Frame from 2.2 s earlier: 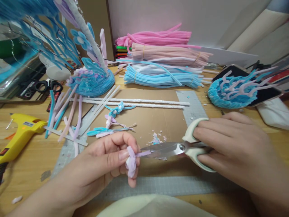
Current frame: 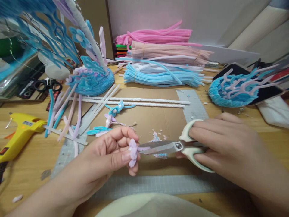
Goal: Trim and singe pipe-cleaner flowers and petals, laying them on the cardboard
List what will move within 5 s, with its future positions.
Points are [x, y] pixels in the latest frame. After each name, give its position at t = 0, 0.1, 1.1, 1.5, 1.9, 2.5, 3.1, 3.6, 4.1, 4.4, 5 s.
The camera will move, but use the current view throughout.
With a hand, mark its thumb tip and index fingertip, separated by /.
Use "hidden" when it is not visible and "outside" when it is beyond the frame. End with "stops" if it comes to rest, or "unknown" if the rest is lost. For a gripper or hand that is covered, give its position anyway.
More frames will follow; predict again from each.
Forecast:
scissors with pale green handles: [179, 146] [178, 146] [183, 137] [182, 138] [183, 141] [179, 143] [177, 147] [178, 149] stops
lilac pipe-cleaner flower: [133, 153] [133, 153] [131, 152] [131, 149] [129, 144] [131, 149] [132, 152] [131, 153] stops
left hand: [138, 152]/[140, 143] [138, 153]/[140, 144] [134, 152]/[133, 147] [135, 146]/[139, 142] [132, 139]/[136, 142] [131, 142]/[138, 141] [134, 144]/[139, 142] [133, 145]/[139, 141] [132, 146]/[138, 142] [135, 145]/[138, 142] [134, 148]/[137, 145]
right hand: [188, 140]/[195, 147] [187, 139]/[196, 148] [181, 143]/[201, 146] [180, 142]/[200, 145] [189, 136]/[199, 143] [185, 138]/[198, 145] [179, 148]/[196, 149] [177, 148]/[195, 152] [177, 150]/[195, 155] [174, 153]/[195, 153] [175, 152]/[194, 153]

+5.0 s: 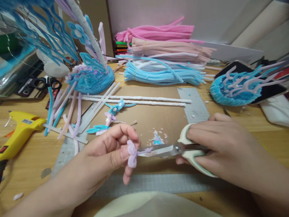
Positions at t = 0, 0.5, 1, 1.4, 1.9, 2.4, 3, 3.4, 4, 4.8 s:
scissors with pale green handles: [177, 149] [178, 150] [179, 151] [179, 152] [185, 135] [183, 140] [182, 141] [189, 138] [186, 139] [172, 145]
lilac pipe-cleaner flower: [132, 154] [132, 155] [132, 155] [132, 155] [132, 152] [113, 137] [110, 134] stops
blue pipe-cleaner flower: [121, 104] [121, 104] [121, 104] [121, 104] [121, 104] [121, 104] [121, 104] [121, 104] [122, 103] [128, 144]
left hand: [134, 146]/[138, 143] [136, 146]/[138, 143] [135, 148]/[139, 143] [135, 148]/[138, 144] [135, 146]/[138, 142] [108, 129]/[115, 133] [168, 184]/[167, 143] [144, 145]/[154, 144] [128, 102]/[125, 96] [130, 148]/[139, 133]
right hand: [176, 151]/[195, 151] [179, 151]/[197, 154] [180, 154]/[196, 157] [178, 156]/[194, 158] [181, 147]/[202, 148] [186, 148]/[198, 141] [190, 147]/[197, 144] [198, 147]/[210, 142] [194, 147]/[204, 144] [172, 148]/[187, 146]

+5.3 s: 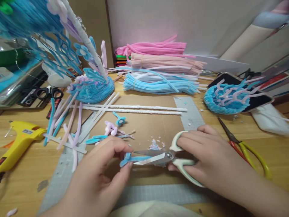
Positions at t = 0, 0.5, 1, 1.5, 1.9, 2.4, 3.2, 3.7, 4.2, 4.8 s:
scissors with pale green handles: [169, 156] [169, 157] [171, 162] [173, 163] [170, 158] [170, 159] [171, 161] [172, 165] [174, 164] [176, 162]
blue pipe-cleaner flower: [126, 160] [127, 161] [125, 160] [124, 161] [127, 154] [128, 156] [127, 156] [127, 158] [127, 157] [130, 155]
left hand: [124, 158]/[132, 157] [124, 158]/[134, 157] [122, 158]/[130, 156] [120, 160]/[128, 156] [120, 157]/[128, 157] [121, 160]/[129, 161] [121, 161]/[130, 163] stops
right hand: [169, 163]/[183, 157] [169, 167]/[184, 159] [169, 175]/[188, 168] [170, 179]/[189, 172] [169, 169]/[188, 163] [170, 171]/[187, 165] [169, 177]/[185, 169] [169, 188]/[190, 178] [170, 183]/[191, 177] [173, 181]/[195, 175]

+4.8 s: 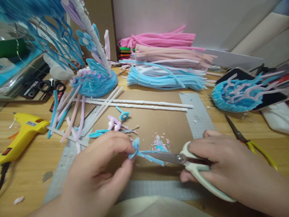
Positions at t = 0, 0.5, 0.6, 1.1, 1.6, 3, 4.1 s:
scissors with pale green handles: [181, 159] [182, 161] [182, 160] [182, 157] [190, 140] [180, 152] [181, 154]
blue pipe-cleaner flower: [135, 149] [140, 155] [140, 161] [134, 160] [131, 166] [132, 162] [131, 158]
left hand: [123, 155]/[135, 158] [132, 147]/[140, 140] [139, 153]/[143, 145] [135, 155]/[139, 150] [135, 162]/[135, 162] [135, 158]/[141, 144] [135, 153]/[139, 142]
right hand: [177, 177]/[201, 172] [177, 177]/[202, 172] [177, 175]/[203, 172] [177, 170]/[203, 169] [183, 153]/[204, 155] [198, 146]/[198, 152] [193, 146]/[199, 157]

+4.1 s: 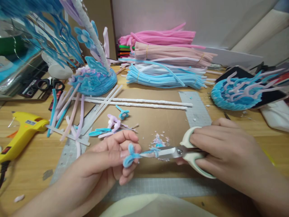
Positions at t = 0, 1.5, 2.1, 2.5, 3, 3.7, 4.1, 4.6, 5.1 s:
scissors with pale green handles: [180, 151] [180, 144] [178, 145] [178, 143] [179, 143] [178, 148] [179, 149] [180, 152] [181, 154]
blue pipe-cleaner flower: [131, 156] [127, 151] [127, 147] [127, 146] [129, 148] [134, 158] [134, 159] [133, 161] [133, 162]
left hand: [135, 150]/[139, 140] [126, 145]/[130, 143] [129, 141]/[135, 134] [129, 138]/[134, 132] [130, 138]/[134, 141] [132, 148]/[135, 152] [133, 149]/[135, 153] [131, 151]/[131, 154] [133, 146]/[136, 144]
right hand: [192, 144]/[198, 155] [193, 140]/[197, 145] [192, 142]/[194, 146] [193, 141]/[195, 145] [195, 141]/[196, 145] [180, 146]/[197, 151] [179, 147]/[199, 153] [175, 159]/[200, 159] [176, 159]/[202, 160]

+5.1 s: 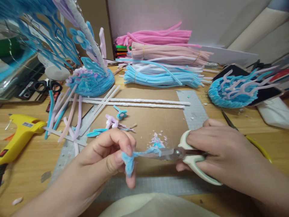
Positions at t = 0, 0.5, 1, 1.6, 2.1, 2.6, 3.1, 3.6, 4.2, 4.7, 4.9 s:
scissors with pale green handles: [178, 153] [177, 153] [177, 156] [177, 157] [179, 150] [177, 151] [178, 151] [178, 147] [176, 153] [176, 156] [176, 157]
blue pipe-cleaner flower: [129, 162] [133, 166] [132, 168] [130, 168] [130, 161] [127, 159] [127, 159] [128, 158] [133, 161] [131, 164] [130, 164]
left hand: [129, 146]/[132, 144] [128, 158]/[128, 166] [136, 160]/[130, 152] [133, 167]/[133, 142] [134, 149]/[133, 141] [132, 148]/[131, 137] [130, 147]/[132, 138] [128, 149]/[131, 147] [137, 153]/[135, 152] [137, 155]/[134, 155] [136, 156]/[134, 156]
right hand: [174, 158]/[199, 159] [176, 154]/[196, 154] [173, 158]/[195, 156] [177, 155]/[197, 159] [178, 150]/[198, 156] [176, 153]/[195, 153] [181, 147]/[198, 154] [178, 145]/[196, 148] [185, 145]/[198, 154] [183, 148]/[198, 158] [183, 150]/[196, 160]

